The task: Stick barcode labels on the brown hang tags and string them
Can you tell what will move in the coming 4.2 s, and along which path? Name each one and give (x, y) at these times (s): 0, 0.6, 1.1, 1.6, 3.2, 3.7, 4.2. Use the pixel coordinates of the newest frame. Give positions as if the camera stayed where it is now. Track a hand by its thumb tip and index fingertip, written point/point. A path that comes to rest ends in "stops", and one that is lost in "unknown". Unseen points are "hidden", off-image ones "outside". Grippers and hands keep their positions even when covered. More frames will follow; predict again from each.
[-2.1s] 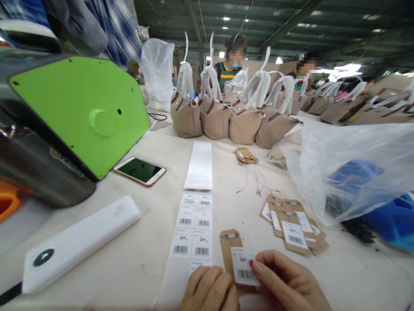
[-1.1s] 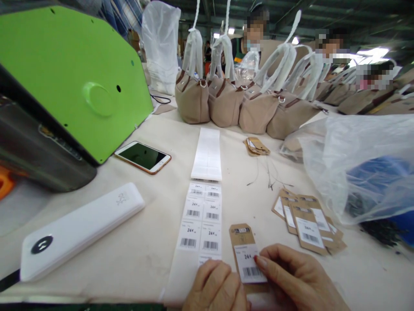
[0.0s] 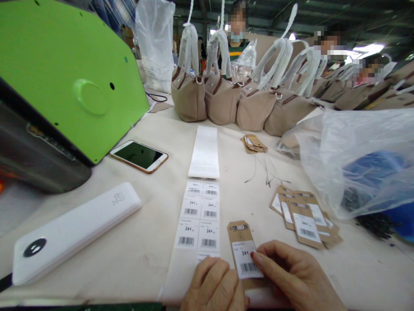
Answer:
brown cardboard hang tag: (245, 252) (244, 253) (243, 253) (240, 247) (292, 219) (288, 213) (288, 213)
white barcode price label: (247, 259) (245, 258) (245, 258) (242, 250) (291, 218) stops
right hand: (252, 252)/(257, 269) (249, 253)/(253, 270) (253, 253)/(259, 257) (251, 279)/(237, 256) (323, 267)/(321, 247) (393, 280)/(359, 251) outside/(392, 218)

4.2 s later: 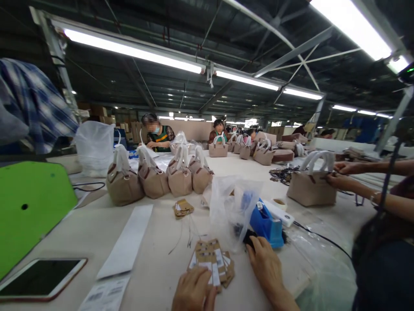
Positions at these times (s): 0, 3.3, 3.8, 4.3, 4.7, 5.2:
brown cardboard hang tag: (206, 266) (208, 269) (206, 272) (212, 267) (216, 277) (214, 266)
white barcode price label: (206, 270) (207, 271) (204, 273) (207, 271) (213, 280) (209, 269)
left hand: (209, 286)/(211, 275) (207, 265)/(206, 251) (200, 275)/(201, 244) (207, 274)/(209, 244) (210, 287)/(220, 253) (216, 267)/(214, 249)

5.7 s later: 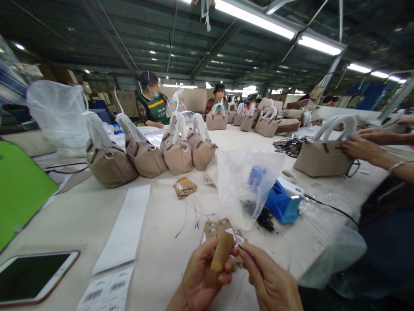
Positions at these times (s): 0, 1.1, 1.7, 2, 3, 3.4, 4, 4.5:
brown cardboard hang tag: (221, 254) (220, 257) (230, 259) (231, 258) (238, 268) (236, 267) (241, 268) (241, 270)
white barcode price label: hidden hidden hidden (223, 259) (230, 273) (230, 273) (237, 272) (235, 271)
thin black tag string: (238, 244) (234, 242) (239, 254) (242, 257) (245, 262) (248, 257) (252, 249) (255, 243)
left hand: (219, 237)/(232, 242) (224, 240)/(231, 244) (238, 254)/(239, 246) (241, 260)/(242, 249) (246, 275)/(249, 259) (245, 275)/(251, 260) (239, 282)/(250, 267) (237, 285)/(248, 265)
right hand: (243, 255)/(236, 247) (237, 249)/(232, 250) (243, 258)/(237, 263) (246, 260)/(241, 266) (255, 269)/(244, 259) unknown

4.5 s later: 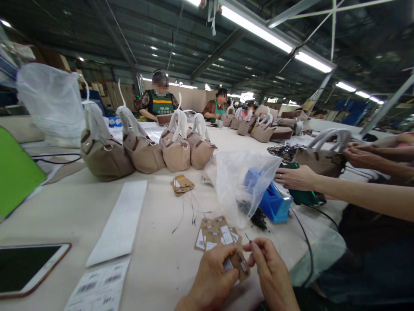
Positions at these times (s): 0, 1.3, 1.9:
brown cardboard hang tag: (235, 264) (181, 181) (181, 181)
white barcode price label: (229, 266) (181, 178) (181, 178)
thin black tag string: (248, 241) (194, 199) (194, 199)
left hand: (233, 277)/(244, 259) (194, 219)/(196, 215) (200, 224)/(204, 225)
right hand: (253, 243)/(250, 248) (190, 164)/(190, 170) (235, 236)/(229, 234)

